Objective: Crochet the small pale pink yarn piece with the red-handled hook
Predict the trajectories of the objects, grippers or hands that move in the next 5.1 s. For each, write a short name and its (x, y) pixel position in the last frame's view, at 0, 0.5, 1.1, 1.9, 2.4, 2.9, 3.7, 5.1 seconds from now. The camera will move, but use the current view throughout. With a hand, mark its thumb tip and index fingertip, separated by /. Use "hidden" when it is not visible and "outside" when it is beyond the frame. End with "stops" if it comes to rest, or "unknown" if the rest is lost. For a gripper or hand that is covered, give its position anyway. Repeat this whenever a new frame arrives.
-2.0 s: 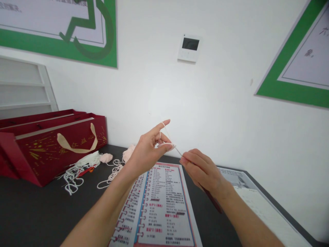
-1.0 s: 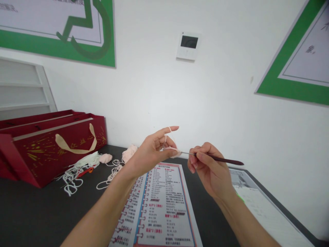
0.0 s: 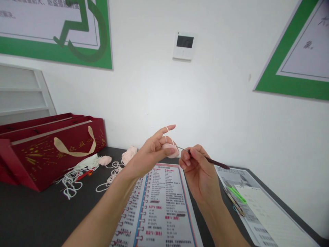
red-handled crochet hook: (203, 158) (201, 155) (205, 160) (202, 162) (199, 157) (208, 166) (208, 166) (201, 155)
small pale pink crochet piece: (171, 150) (170, 154) (168, 160) (163, 165) (173, 155) (175, 156) (169, 154) (181, 155)
left hand: (178, 149)/(176, 126) (176, 153)/(176, 128) (170, 157)/(182, 135) (168, 159)/(188, 146) (179, 153)/(180, 131) (183, 154)/(171, 124) (173, 150)/(176, 132) (181, 147)/(183, 139)
right hand: (191, 149)/(194, 158) (192, 149)/(195, 154) (191, 155)/(197, 157) (193, 159)/(198, 162) (190, 149)/(195, 156) (186, 153)/(188, 157) (188, 157)/(192, 157) (189, 150)/(190, 149)

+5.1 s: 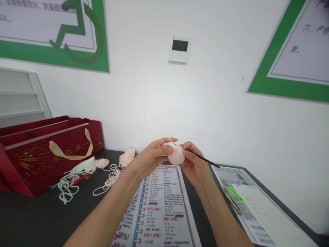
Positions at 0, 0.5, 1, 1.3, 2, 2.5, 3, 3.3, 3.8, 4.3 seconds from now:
red-handled crochet hook: (195, 154) (196, 156) (198, 155) (199, 155) (200, 155) (207, 158) (207, 171) (194, 178) (188, 172) (189, 174)
small pale pink crochet piece: (176, 155) (177, 154) (175, 154) (174, 153) (173, 155) (170, 154) (168, 151) (168, 148) (169, 153) (170, 152)
left hand: (176, 147)/(178, 140) (175, 145)/(177, 138) (179, 152)/(175, 135) (179, 150)/(176, 134) (180, 151)/(172, 129) (177, 152)/(171, 129) (175, 149)/(171, 127) (173, 146)/(172, 128) (176, 153)/(172, 129) (176, 149)/(167, 127)
right hand: (183, 150)/(185, 149) (184, 152)/(187, 151) (186, 149)/(185, 148) (186, 150)/(189, 150) (189, 149)/(191, 153) (189, 154)/(195, 157) (186, 157)/(189, 163) (180, 160)/(181, 166) (176, 161)/(173, 162) (176, 160)/(175, 162)

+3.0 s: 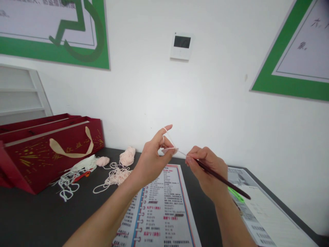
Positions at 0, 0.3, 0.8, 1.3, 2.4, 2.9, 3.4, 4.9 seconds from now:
red-handled crochet hook: (210, 172) (195, 179) (190, 172) (190, 174) (204, 157) (189, 177) (205, 164) (212, 175)
small pale pink crochet piece: (169, 150) (169, 147) (170, 152) (171, 151) (170, 152) (173, 155) (166, 157) (170, 150)
left hand: (176, 148)/(172, 126) (174, 145)/(173, 127) (177, 152)/(173, 127) (177, 149)/(168, 126) (177, 153)/(175, 131) (182, 155)/(180, 135) (171, 154)/(175, 137) (178, 149)/(175, 133)
right hand: (187, 157)/(191, 163) (181, 160)/(182, 165) (177, 160)/(174, 162) (177, 159)/(176, 161) (189, 153)/(194, 158) (179, 161)/(178, 164) (186, 160)/(191, 159) (188, 159)/(192, 164)

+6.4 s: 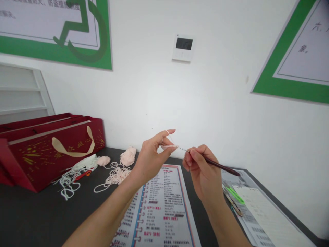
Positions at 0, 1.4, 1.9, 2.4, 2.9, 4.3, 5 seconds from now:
red-handled crochet hook: (208, 161) (208, 165) (213, 166) (213, 162) (209, 176) (212, 175) (188, 176)
small pale pink crochet piece: (169, 148) (171, 154) (167, 162) (171, 152) (171, 150) (169, 149) (177, 153)
left hand: (175, 146)/(175, 131) (176, 150)/(179, 138) (173, 159)/(180, 149) (180, 152)/(179, 138) (178, 148)/(179, 137) (176, 148)/(179, 140) (185, 153)/(185, 139)
right hand: (191, 151)/(195, 158) (189, 158)/(192, 158) (192, 164)/(197, 164) (194, 155)/(199, 160) (187, 159)/(189, 164) (187, 163)/(190, 167) (181, 162)/(181, 166)

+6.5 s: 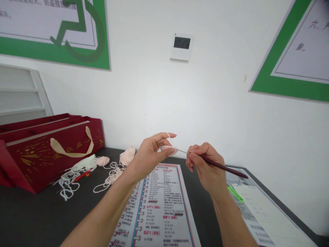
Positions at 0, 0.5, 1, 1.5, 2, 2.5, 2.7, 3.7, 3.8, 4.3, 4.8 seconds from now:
red-handled crochet hook: (210, 162) (202, 176) (184, 176) (207, 165) (211, 174) (207, 160) (198, 157) (208, 165) (209, 165) (207, 161) (211, 169)
small pale pink crochet piece: (169, 150) (170, 150) (171, 150) (167, 147) (168, 150) (167, 152) (171, 155) (165, 158) (164, 160) (170, 151) (169, 149)
left hand: (178, 148)/(177, 136) (177, 149)/(178, 137) (180, 149)/(178, 136) (174, 145)/(177, 135) (175, 151)/(179, 142) (175, 152)/(178, 140) (179, 153)/(181, 137) (169, 154)/(177, 143) (168, 156)/(177, 146) (178, 150)/(179, 139) (178, 147)/(178, 138)
right hand: (191, 154)/(195, 158) (182, 157)/(184, 161) (177, 159)/(173, 162) (187, 154)/(189, 160) (187, 160)/(192, 167) (189, 154)/(195, 161) (185, 151)/(190, 157) (188, 161)/(193, 162) (190, 161)/(195, 162) (189, 152)/(194, 158) (190, 154)/(194, 161)

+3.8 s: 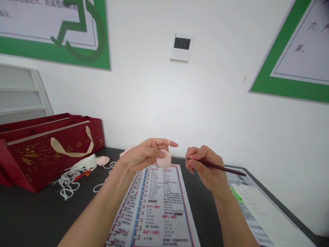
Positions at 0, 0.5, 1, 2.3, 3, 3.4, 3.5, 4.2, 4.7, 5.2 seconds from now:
red-handled crochet hook: (208, 165) (207, 161) (210, 168) (209, 167) (218, 172) (189, 175) (187, 176) (210, 164) (208, 158) (211, 166)
small pale pink crochet piece: (163, 159) (169, 150) (169, 149) (169, 146) (170, 150) (174, 151) (174, 151) (166, 156) (169, 149) (169, 148)
left hand: (168, 155)/(176, 145) (178, 150)/(179, 139) (177, 147)/(178, 138) (176, 145)/(178, 134) (176, 150)/(181, 142) (183, 150)/(183, 136) (183, 151)/(183, 137) (171, 152)/(177, 143) (177, 150)/(178, 141) (177, 147)/(179, 140)
right hand: (189, 161)/(194, 162) (188, 152)/(193, 157) (189, 154)/(193, 161) (188, 152)/(192, 159) (191, 159)/(196, 165) (180, 157)/(180, 161) (179, 161)/(179, 164) (190, 160)/(195, 161) (191, 152)/(197, 157) (190, 153)/(193, 159)

